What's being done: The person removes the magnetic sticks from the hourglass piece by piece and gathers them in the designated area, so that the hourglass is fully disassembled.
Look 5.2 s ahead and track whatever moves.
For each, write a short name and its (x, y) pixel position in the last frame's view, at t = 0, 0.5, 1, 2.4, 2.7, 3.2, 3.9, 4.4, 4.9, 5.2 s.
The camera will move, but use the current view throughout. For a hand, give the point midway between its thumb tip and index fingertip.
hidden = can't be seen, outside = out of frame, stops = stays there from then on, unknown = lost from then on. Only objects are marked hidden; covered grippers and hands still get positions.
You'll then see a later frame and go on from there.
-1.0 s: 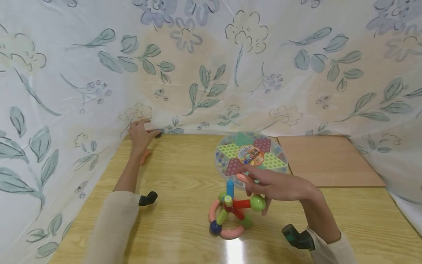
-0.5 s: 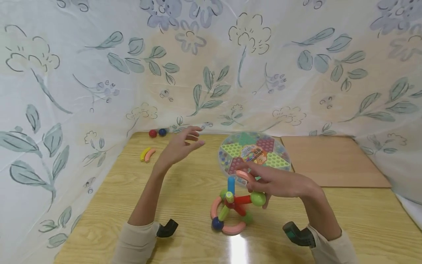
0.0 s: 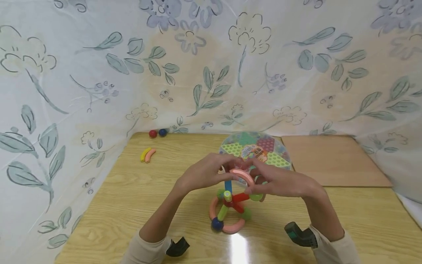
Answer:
pink curved magnetic stick: (243, 175) (239, 173) (221, 155) (154, 155) (154, 156) stops
green magnetic ball: (257, 194) (258, 194) (258, 195) (258, 196) (258, 195) (256, 196) (253, 192) (250, 186) stops
left hand: (242, 174) (239, 169) (218, 156) (151, 154) (152, 156) (158, 149) (232, 203) stops
right hand: (245, 179) (246, 180) (245, 180) (243, 186) (243, 187) (244, 197) (245, 197) (242, 191) (243, 198) (241, 199)

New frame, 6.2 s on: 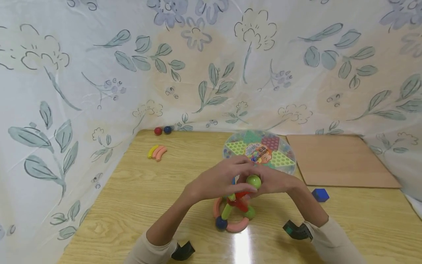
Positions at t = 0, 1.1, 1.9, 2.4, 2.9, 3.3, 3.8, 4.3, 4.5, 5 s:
green magnetic ball: (254, 182) (251, 183) (251, 182) (250, 182) (249, 179) (222, 147) (184, 127) (178, 128) stops
left hand: (258, 184) (258, 190) (259, 188) (260, 189) (258, 182) (229, 150) (189, 128) (180, 129) (180, 129) (177, 130)
right hand: (242, 193) (240, 183) (239, 186) (240, 187) (240, 191) (241, 198) stops

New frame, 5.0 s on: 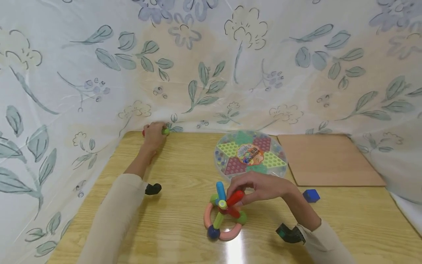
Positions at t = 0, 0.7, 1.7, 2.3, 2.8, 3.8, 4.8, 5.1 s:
light green magnetic stick: (223, 205) (221, 206) (220, 197) (220, 199) (218, 199) (185, 150) (175, 156) (176, 156)
blue magnetic stick: (221, 191) (221, 190) (223, 183) stops
dark red magnetic ball: (224, 210) (223, 209) (223, 200) stops
magnetic hourglass base with pink ring: (224, 221) (223, 221) (221, 213) stops
left hand: (166, 131) (193, 155) (218, 208) (222, 203) (224, 203) (189, 155) (177, 158) (177, 158)
right hand: (234, 204) (235, 204) (232, 218) stops

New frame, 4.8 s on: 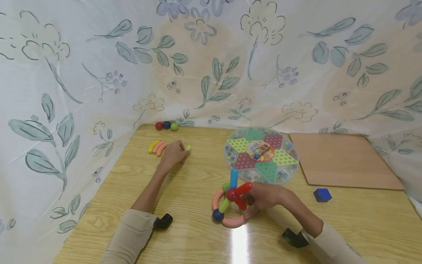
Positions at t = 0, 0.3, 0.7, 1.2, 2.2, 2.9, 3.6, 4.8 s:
blue magnetic stick: (234, 178) (234, 178) (234, 178) (234, 178) (234, 177) (226, 165) (198, 150) (191, 150)
left hand: (188, 152) (188, 151) (195, 150) (231, 166) (235, 187) (227, 172) (198, 154) (191, 152)

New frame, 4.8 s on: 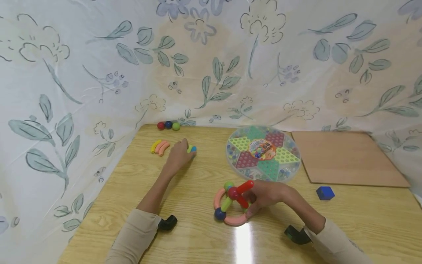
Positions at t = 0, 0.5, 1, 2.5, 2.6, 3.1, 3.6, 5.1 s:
red magnetic stick: (245, 187) (245, 187) (245, 187) (244, 185) (244, 185) (244, 184) (241, 169) (198, 150)
left hand: (192, 151) (206, 151) (237, 183) (246, 191) (246, 191) (245, 189) (242, 171) (208, 154)

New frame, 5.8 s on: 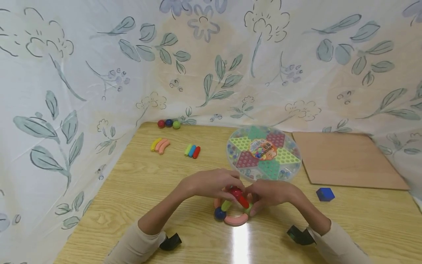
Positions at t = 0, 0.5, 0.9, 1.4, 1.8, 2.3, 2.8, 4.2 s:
dark red magnetic ball: (236, 193) (238, 194) (237, 194) (237, 195) (237, 195) (238, 195) (235, 188) (189, 123)
left hand: (241, 200) (244, 202) (243, 203) (239, 203) (238, 203) (240, 203) (240, 197) (192, 122)

